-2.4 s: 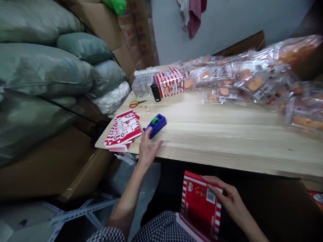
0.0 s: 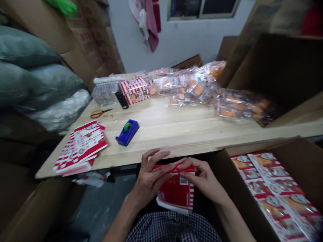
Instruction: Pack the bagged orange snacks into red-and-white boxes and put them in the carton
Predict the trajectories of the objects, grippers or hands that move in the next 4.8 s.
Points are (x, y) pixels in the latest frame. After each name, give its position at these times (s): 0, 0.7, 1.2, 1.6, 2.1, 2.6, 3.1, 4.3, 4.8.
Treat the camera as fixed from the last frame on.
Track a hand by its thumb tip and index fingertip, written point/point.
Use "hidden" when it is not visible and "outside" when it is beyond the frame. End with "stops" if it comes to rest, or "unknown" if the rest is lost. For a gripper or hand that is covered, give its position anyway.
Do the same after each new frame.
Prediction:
red-and-white snack box: (177, 188) (157, 141) (160, 141) (162, 143) (162, 143) (158, 147) (163, 148) (165, 150) (166, 148)
clear bag of orange snacks: (182, 100) (182, 100) (179, 98) (168, 106) (126, 140) (110, 169) (125, 171) (127, 160) (131, 153)
left hand: (169, 173)/(176, 166) (152, 130)/(152, 128) (151, 127)/(152, 123) (152, 119)/(140, 113) (121, 147)/(122, 143) (107, 171)/(106, 169) (122, 170)/(124, 169) (125, 159)/(126, 157) (126, 149)/(129, 149)
right hand: (181, 174)/(179, 171) (176, 111)/(177, 111) (172, 98)/(171, 99) (183, 95)/(188, 99) (151, 128)/(150, 117) (166, 155)/(150, 139) (165, 161)/(155, 141) (166, 164)/(155, 144) (165, 160)/(156, 140)

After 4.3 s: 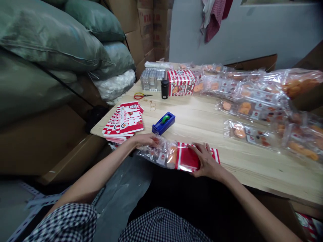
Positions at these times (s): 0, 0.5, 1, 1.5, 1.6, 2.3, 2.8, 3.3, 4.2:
red-and-white snack box: (197, 158) (200, 158) (202, 170) (190, 184) (191, 196) (193, 208) (194, 208) (192, 204) (190, 217)
clear bag of orange snacks: (159, 153) (165, 148) (169, 154) (181, 159) (187, 163) (198, 199) (199, 199) (197, 196) hidden
left hand: (158, 150)/(158, 148) (162, 142)/(163, 141) (167, 148)/(167, 149) (181, 172)/(181, 177) (185, 178)/(189, 184) (186, 187)/(188, 187) (183, 185)/(189, 185) (185, 182)/(187, 184) (185, 188)/(193, 183)
right hand: (193, 172)/(188, 147) (194, 169)/(191, 144) (190, 180)/(197, 153) (179, 190)/(199, 167) (182, 196)/(207, 170) (206, 204)/(201, 196) (208, 199)/(204, 192) (219, 199)/(206, 189) (208, 195)/(203, 193)

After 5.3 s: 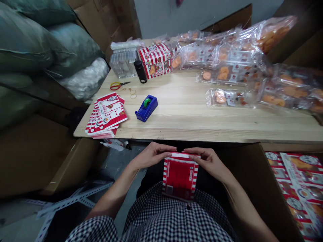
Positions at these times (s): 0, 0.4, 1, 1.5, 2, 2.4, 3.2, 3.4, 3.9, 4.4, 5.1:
left hand: (172, 154)/(178, 149) (173, 154)/(179, 154) (168, 156)/(175, 153) (173, 156)/(179, 153) (171, 156)/(177, 156) (173, 166)/(180, 157) (186, 159)/(185, 160) (185, 158)/(183, 160) (176, 162)/(181, 151) (171, 161)/(177, 157) (143, 108)/(140, 112)
right hand: (190, 156)/(184, 151) (188, 156)/(184, 155) (186, 156)/(179, 152) (180, 154)/(175, 152) (183, 155)/(177, 152) (192, 163)/(186, 158) (189, 167)/(185, 152) (190, 167)/(187, 148) (196, 166)/(190, 159) (184, 162)/(177, 158) (191, 165)/(184, 160)

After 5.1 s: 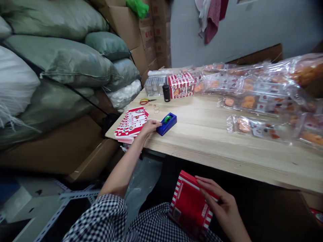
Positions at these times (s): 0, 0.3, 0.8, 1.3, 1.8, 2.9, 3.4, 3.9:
red-and-white snack box: (193, 204) (196, 199) (206, 180) (204, 173) (207, 176) outside hidden hidden
red-and-white snack box: (135, 122) (135, 122) (135, 122) (135, 122) (135, 122) (135, 122) (135, 120) (152, 104)
left hand: (164, 123)/(161, 126) (158, 128)/(158, 131) (190, 157)/(192, 157) (209, 172)/(195, 153) (206, 173)/(203, 154) unknown
right hand: (204, 191)/(197, 183) (207, 189)/(202, 181) (219, 184)/(213, 176) (214, 184)/(208, 169) (220, 183)/(212, 171) outside unknown

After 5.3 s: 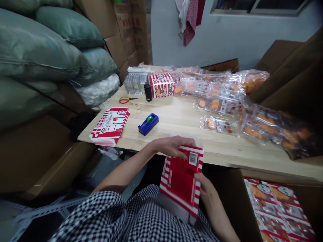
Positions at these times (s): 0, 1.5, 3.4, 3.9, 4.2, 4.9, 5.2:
red-and-white snack box: (182, 180) (188, 162) (180, 176) (180, 179) stops
left hand: (189, 158)/(197, 154) (177, 145)/(178, 134) (176, 148)/(176, 144) (177, 151)/(179, 147) (174, 152)/(178, 153) (180, 151)/(182, 151) (178, 153)/(181, 153)
right hand: (194, 170)/(187, 165) (196, 160)/(192, 155) unknown

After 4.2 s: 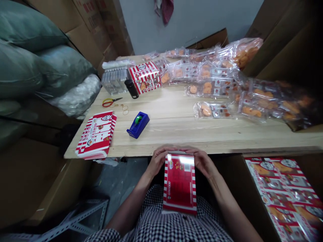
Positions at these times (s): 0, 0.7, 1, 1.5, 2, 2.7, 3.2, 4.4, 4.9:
red-and-white snack box: (180, 183) (181, 181) (180, 183) (181, 187) (185, 182) (186, 171) (182, 164) (180, 181) (168, 133)
left hand: (169, 153)/(174, 152) (175, 151)/(178, 149) (174, 152)/(177, 151) (172, 164)/(178, 158) (147, 139)/(146, 131) (127, 131)/(130, 133) (138, 142)/(139, 142) (175, 160)/(177, 152) (162, 130)/(162, 128)
right hand: (193, 153)/(189, 155) (187, 151)/(182, 150) (185, 153)/(182, 153) (193, 164)/(187, 160) (192, 155)/(187, 151) (201, 151)/(200, 144) (196, 157)/(194, 153) (188, 162)/(192, 161) (203, 120)/(203, 112)

